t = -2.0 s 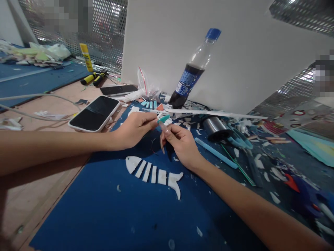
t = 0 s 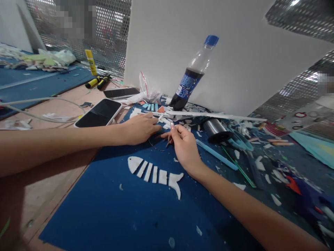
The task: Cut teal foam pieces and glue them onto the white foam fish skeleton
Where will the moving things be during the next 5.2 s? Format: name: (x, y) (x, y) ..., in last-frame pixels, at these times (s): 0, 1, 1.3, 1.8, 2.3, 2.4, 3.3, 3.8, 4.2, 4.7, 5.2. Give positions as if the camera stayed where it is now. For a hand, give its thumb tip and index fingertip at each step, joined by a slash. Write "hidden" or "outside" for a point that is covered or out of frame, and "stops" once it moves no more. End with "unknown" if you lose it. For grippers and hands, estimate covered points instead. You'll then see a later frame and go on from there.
thin beading wire with tiny beads: (160, 144) (164, 138) (162, 140) (162, 141) (162, 142) (162, 142) (161, 141) (159, 142) (160, 143) (164, 142) (163, 143)
left hand: (153, 132)/(154, 133) (164, 127)/(158, 132) (164, 128)/(161, 133) (165, 129)/(160, 134) (165, 129)/(161, 134) (164, 129)/(161, 134) (166, 129)/(160, 134) (161, 125)/(153, 132) (156, 122)/(149, 130) (160, 120)/(155, 125) (167, 129)/(155, 135)
right hand: (170, 124)/(170, 138) (172, 131)/(170, 144) (169, 134)/(169, 149) (168, 136)/(169, 149) (169, 135)/(169, 147) (169, 135)/(169, 147) (167, 134)/(167, 147) (168, 133)/(168, 147) (167, 133)/(167, 145) (172, 126)/(172, 141) (175, 126)/(168, 140)

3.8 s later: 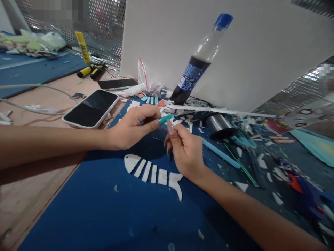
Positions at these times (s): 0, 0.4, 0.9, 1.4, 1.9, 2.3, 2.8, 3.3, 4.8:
thin beading wire with tiny beads: (159, 139) (161, 140) (164, 138) (164, 140) (166, 143) (166, 144) (165, 144) (167, 144) (168, 147)
left hand: (162, 120)/(153, 128) (157, 116)/(148, 126) (161, 114)/(155, 120) (169, 124)/(155, 131) (158, 117)/(152, 122) (150, 131)/(150, 127) (150, 135)/(151, 136) (151, 126)/(148, 128) (153, 135)/(152, 135)
right hand: (170, 129)/(169, 145) (168, 129)/(168, 142) (175, 121)/(173, 138) (177, 122)/(169, 136) (176, 121)/(172, 132) (175, 119)/(171, 128) (176, 117)/(172, 125) (179, 115)/(176, 124) (181, 116)/(179, 125)

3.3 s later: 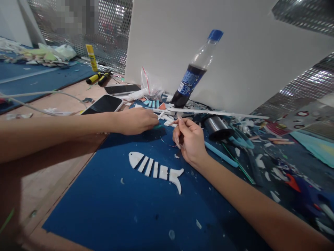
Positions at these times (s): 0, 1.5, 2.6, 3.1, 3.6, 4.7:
left hand: (153, 126)/(151, 129) (155, 135)/(154, 136) (162, 118)/(157, 126) (163, 119)/(153, 129) (162, 120)/(155, 128) (164, 122)/(158, 131)
right hand: (178, 117)/(176, 125) (180, 117)/(178, 126) (182, 119)/(177, 130) (175, 131)/(172, 136) (171, 133)/(169, 139) (170, 133)/(169, 139)

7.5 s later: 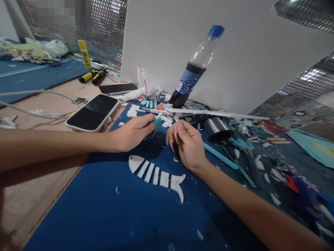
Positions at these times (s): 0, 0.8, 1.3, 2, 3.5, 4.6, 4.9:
thin beading wire with tiny beads: (166, 144) (160, 138) (165, 139) (162, 140) (168, 143) (163, 142) (162, 141)
left hand: (157, 123)/(151, 131) (161, 125)/(153, 134) (156, 133)/(153, 137) (161, 126)/(155, 132) (147, 126)/(142, 127) (160, 127)/(152, 135) (160, 127)/(153, 135)
right hand: (179, 121)/(178, 136) (167, 130)/(170, 150) (177, 123)/(179, 142) (164, 129)/(168, 145) (191, 119)/(186, 129) (171, 132)/(172, 142) (171, 133)/(171, 143)

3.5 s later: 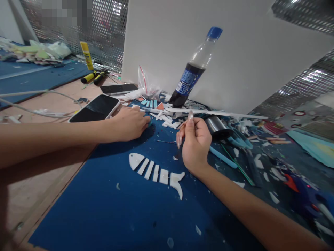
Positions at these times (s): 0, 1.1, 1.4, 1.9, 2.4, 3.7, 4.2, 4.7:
thin beading wire with tiny beads: (168, 142) (163, 140) (162, 139) (161, 140) (160, 140) (161, 139) (165, 140) (172, 140)
left hand: (147, 125)/(142, 126) (160, 125)/(152, 134) (160, 125)/(153, 133) (161, 125)/(152, 133) (158, 122)/(149, 132) (157, 124)/(151, 130) (159, 133)/(155, 136) (159, 137)/(154, 140)
right hand: (190, 118)/(185, 127) (170, 130)/(171, 140) (170, 131)/(171, 141) (169, 131)/(170, 141) (167, 128)/(166, 137) (168, 125)/(166, 139) (182, 121)/(175, 134) (200, 118)/(189, 131)

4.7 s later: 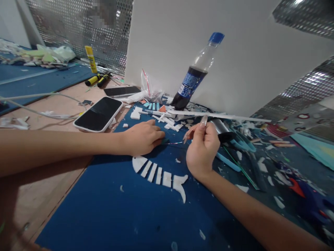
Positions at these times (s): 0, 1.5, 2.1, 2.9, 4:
thin beading wire with tiny beads: (175, 143) (164, 145) stops
left hand: (162, 140)/(157, 142) (165, 128)/(159, 136) (165, 129)/(158, 138) (166, 129)/(158, 137) (157, 124)/(146, 132)
right hand: (203, 121)/(192, 135) (172, 137)/(172, 152) (170, 138)/(172, 153) (170, 138)/(172, 154) (169, 129)/(169, 145)

